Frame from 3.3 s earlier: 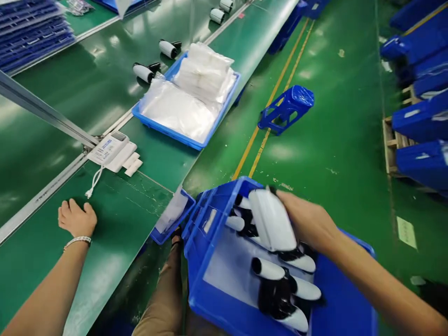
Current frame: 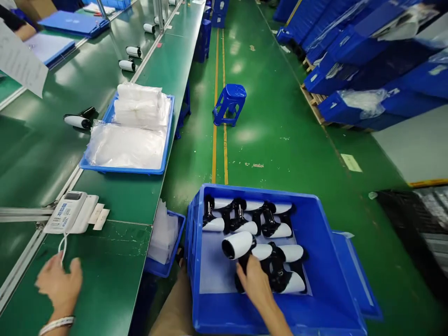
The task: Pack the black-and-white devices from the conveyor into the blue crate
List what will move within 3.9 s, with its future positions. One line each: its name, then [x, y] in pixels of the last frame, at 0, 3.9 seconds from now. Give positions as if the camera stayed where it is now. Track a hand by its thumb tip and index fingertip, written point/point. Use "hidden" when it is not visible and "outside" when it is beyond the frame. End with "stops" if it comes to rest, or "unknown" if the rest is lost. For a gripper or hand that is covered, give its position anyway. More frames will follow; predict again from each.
black-and-white hair dryer: [240, 250] [230, 259]
left hand: [76, 256]/[60, 245] [81, 275]/[73, 265]

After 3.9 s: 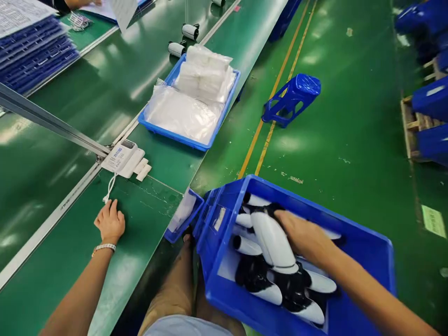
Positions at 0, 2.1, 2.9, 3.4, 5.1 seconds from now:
white foam sheet: hidden [195, 231] hidden hidden outside
left hand: [120, 210]/[115, 200] [198, 281]/[203, 282] unknown

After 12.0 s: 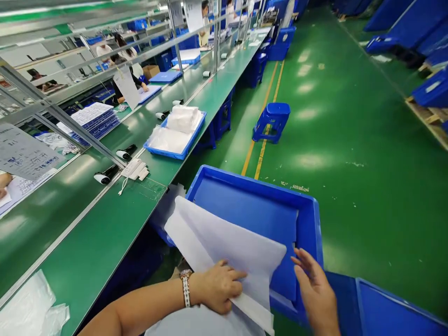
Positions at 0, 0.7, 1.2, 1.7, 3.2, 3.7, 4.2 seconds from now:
white foam sheet: [227, 252] [258, 205] [347, 287] [250, 242] [218, 205] hidden hidden
left hand: [231, 302]/[235, 295] [276, 179]/[251, 177] [188, 251]/[193, 251] [184, 227]/[187, 227] [214, 214]/[211, 201] [133, 227]/[136, 219] [70, 213]/[67, 206]
right hand: [287, 263]/[288, 250] [266, 239]/[270, 225] unknown

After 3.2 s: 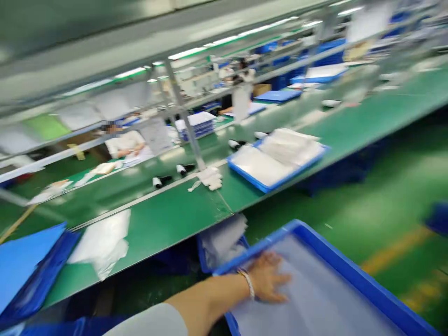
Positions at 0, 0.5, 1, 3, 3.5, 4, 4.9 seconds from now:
white foam sheet: [308, 299] hidden hidden outside stops
black-and-white hair dryer: [161, 181] [161, 181] [156, 181] outside outside outside outside
black-and-white hair dryer: [184, 169] [184, 169] [184, 169] hidden [226, 269] [272, 292] outside
left hand: [291, 301]/[291, 276] [189, 231]/[194, 223] [157, 182]/[157, 177] unknown

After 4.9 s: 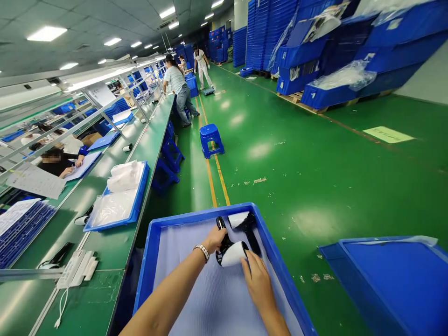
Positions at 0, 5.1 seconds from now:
left hand: [227, 228]/[225, 232] [66, 316]/[76, 301]
right hand: [241, 258]/[240, 250] [205, 238]/[213, 233]

